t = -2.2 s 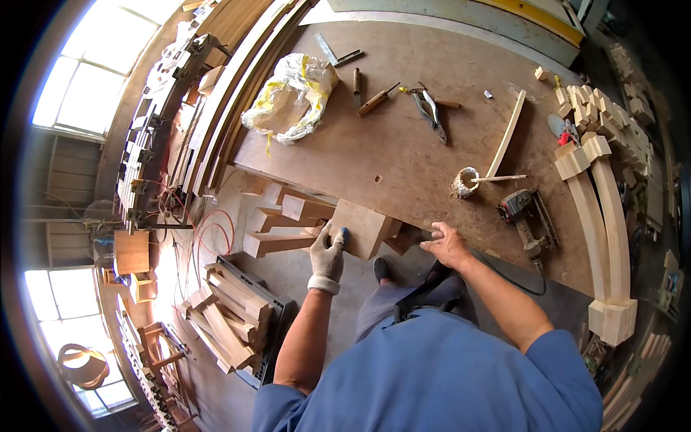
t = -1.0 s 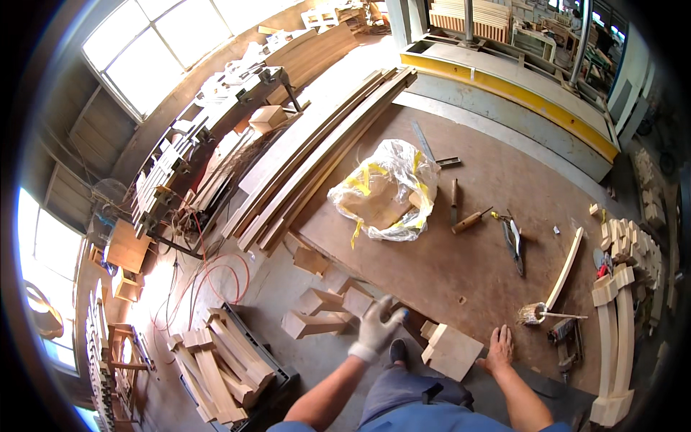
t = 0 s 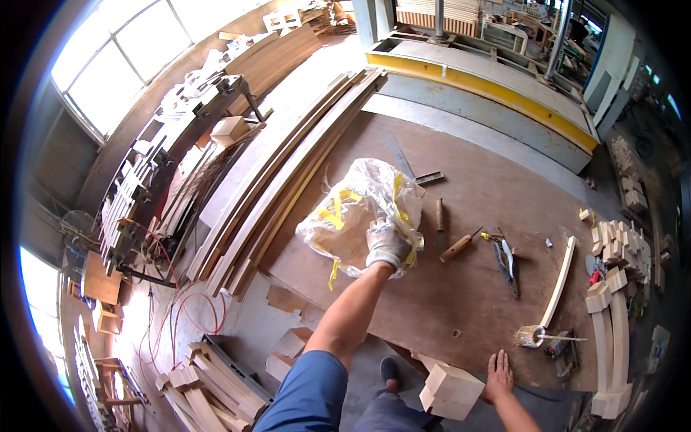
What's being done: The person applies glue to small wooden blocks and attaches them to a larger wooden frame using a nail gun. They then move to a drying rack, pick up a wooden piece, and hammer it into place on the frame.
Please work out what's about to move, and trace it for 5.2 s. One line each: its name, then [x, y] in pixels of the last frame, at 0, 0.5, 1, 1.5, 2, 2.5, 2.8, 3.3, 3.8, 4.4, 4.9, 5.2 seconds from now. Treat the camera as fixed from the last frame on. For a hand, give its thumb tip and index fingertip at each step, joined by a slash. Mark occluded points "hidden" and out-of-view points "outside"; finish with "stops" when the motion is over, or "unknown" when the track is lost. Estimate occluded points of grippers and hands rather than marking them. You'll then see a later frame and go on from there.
small narrow wooden block: hidden [395, 264] [416, 271] [418, 271] [418, 271] [418, 271] [418, 271] [418, 271] [418, 271] [431, 282] [489, 313] [490, 311]
small square wooden block: hidden hidden hidden hidden hidden hidden hidden hidden hidden [416, 267] [475, 288] [469, 293]
left hand: [406, 234]/[389, 219] [423, 295]/[420, 280] [406, 278]/[406, 260] [364, 278]/[354, 269] [356, 281]/[359, 279] [360, 290]/[365, 282] [357, 277]/[358, 266] [369, 269]/[383, 256] [346, 267]/[354, 260] [422, 275]/[404, 253] [481, 305]/[470, 282] [475, 304]/[467, 282]

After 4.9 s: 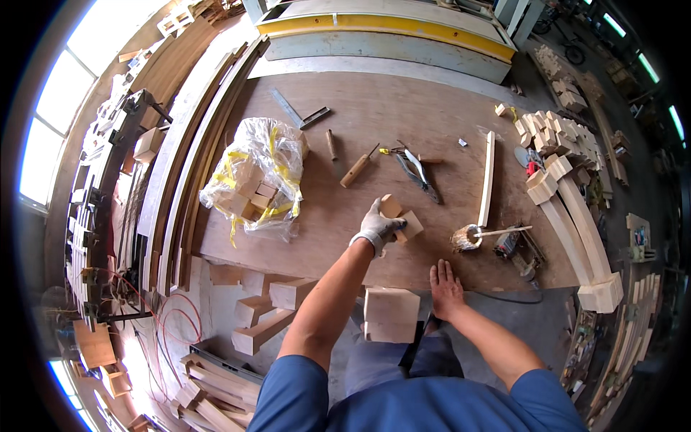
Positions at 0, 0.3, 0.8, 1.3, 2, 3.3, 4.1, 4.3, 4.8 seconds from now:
small narrow wooden block: [409, 226] [406, 223] [378, 204] stops
small square wooden block: hidden hidden [438, 253] [437, 253] [415, 239] stops
small square wooden block: [390, 206] [382, 212] [420, 263] [436, 265] [458, 277] [443, 264] [457, 273] [452, 273] [439, 264]
long wooden glue brush: [503, 231] [503, 231] [503, 231] [503, 231] [500, 229] [521, 231] [521, 232] [520, 232] [520, 239]
left hand: [400, 221]/[384, 202] [392, 221]/[378, 202] [424, 251]/[417, 250] [459, 271]/[425, 259] [456, 283]/[448, 268] [427, 268]/[436, 257] [442, 271]/[459, 261] [435, 271]/[455, 261] [420, 265]/[440, 254]
right hand: [436, 304]/[434, 267] [428, 307]/[425, 269] [424, 273]/[432, 250] [430, 271]/[435, 248] [480, 225]/[478, 222] [509, 218]/[505, 226] [508, 221]/[503, 227] [508, 222]/[503, 227] [512, 229]/[506, 232]

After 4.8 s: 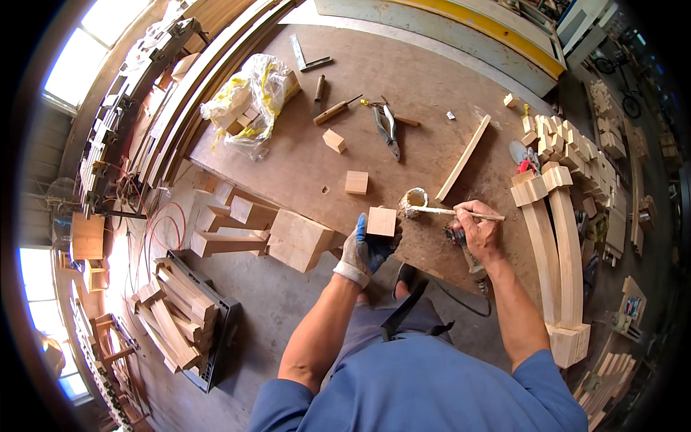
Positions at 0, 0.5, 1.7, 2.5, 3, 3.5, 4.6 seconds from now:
small square wooden block: [381, 221] [389, 219] [390, 220] [388, 216] [388, 217] [388, 218] [361, 248]
long wooden glue brush: [457, 213] [471, 215] [460, 227] [450, 235] [442, 247] [446, 241] [458, 198]
left hand: [361, 214]/[386, 212] [370, 216]/[385, 207] [370, 215]/[386, 202] [367, 213]/[384, 200] [368, 214]/[384, 202] [368, 215]/[385, 202] [332, 251]/[352, 223]
right hand: [463, 208]/[459, 211] [491, 212]/[479, 213] [471, 228]/[463, 227] [460, 242]/[453, 236] [451, 251]/[445, 249] [454, 248]/[450, 243] [459, 197]/[456, 197]

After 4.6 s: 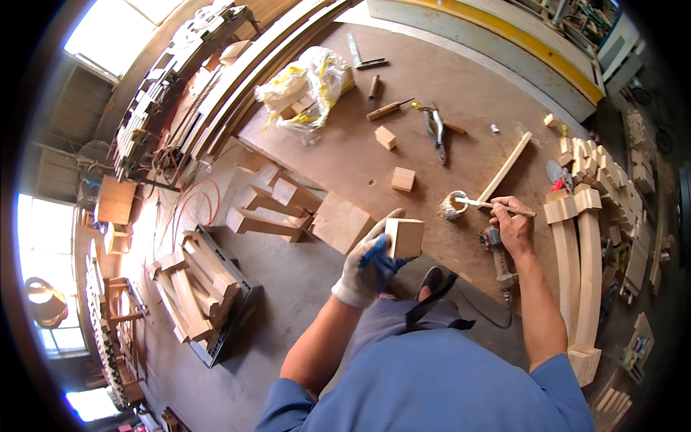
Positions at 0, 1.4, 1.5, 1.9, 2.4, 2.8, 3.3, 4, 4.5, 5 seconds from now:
small square wooden block: [404, 238] [344, 228] stops
wooden leg with blocky head: [342, 222] [356, 229] [356, 229] [357, 229] [357, 230] [357, 230] [357, 230] [357, 230] [353, 225] [353, 225]
left hand: [377, 236]/[397, 215] [327, 235]/[353, 214] [328, 235]/[354, 215] [326, 234]/[354, 213] [329, 233]/[354, 215] [329, 232]/[353, 215] [327, 234]/[355, 214] [324, 232]/[351, 209] [341, 226]/[336, 210] [339, 229]/[335, 212]
right hand: [497, 204]/[493, 204] [456, 283]/[466, 254] stops

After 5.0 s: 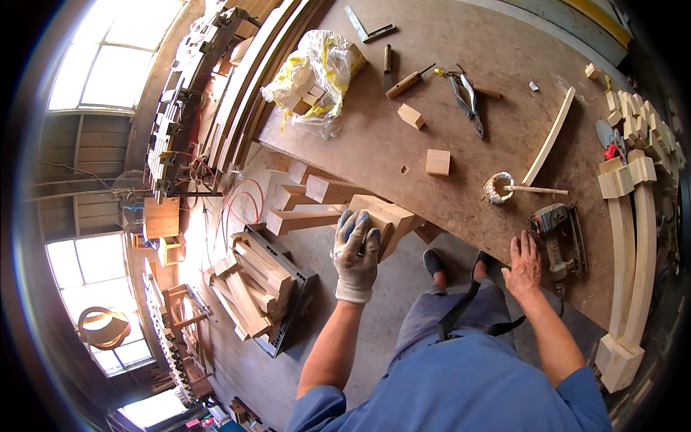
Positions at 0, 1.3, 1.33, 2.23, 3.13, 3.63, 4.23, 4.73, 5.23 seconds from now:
grey pneumatic nail gun: [557, 234] [557, 234] [557, 234] [557, 234] [558, 230] [521, 243] [451, 249] [440, 242] [439, 242]
right hand: [504, 271]/[516, 238] [505, 272]/[516, 238] [505, 271]/[515, 238] [509, 269]/[519, 241] [547, 261]/[566, 230] [524, 280]/[528, 257] [450, 276]/[456, 270] [445, 269]/[453, 265] [444, 269]/[449, 259]

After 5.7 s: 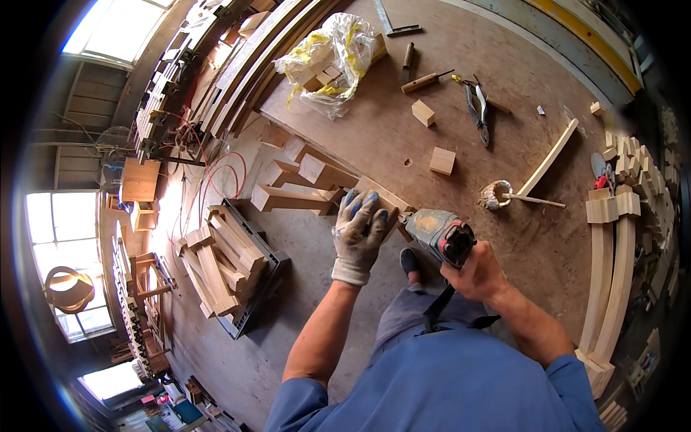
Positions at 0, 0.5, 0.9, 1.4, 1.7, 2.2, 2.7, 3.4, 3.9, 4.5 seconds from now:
small square wooden block: [378, 213] [379, 212] [378, 213] [378, 212] [373, 209] [373, 230] [372, 220] stops
grey pneumatic nail gun: [445, 239] [430, 249] [432, 250] [496, 247] [508, 247] [506, 246] [483, 249] [439, 232] [438, 230] [436, 243]
wooden leg with blocky head: [385, 208] [386, 208] [386, 208] [386, 210] [383, 209] [385, 225] [384, 217] stops
right hand: [444, 267]/[447, 260] [435, 274]/[435, 260] [437, 273]/[438, 261] [494, 268]/[499, 257] [509, 267]/[516, 253] [510, 265]/[515, 254] [483, 268]/[490, 261] [447, 257]/[450, 247] [446, 256]/[450, 244] [445, 264]/[450, 263]

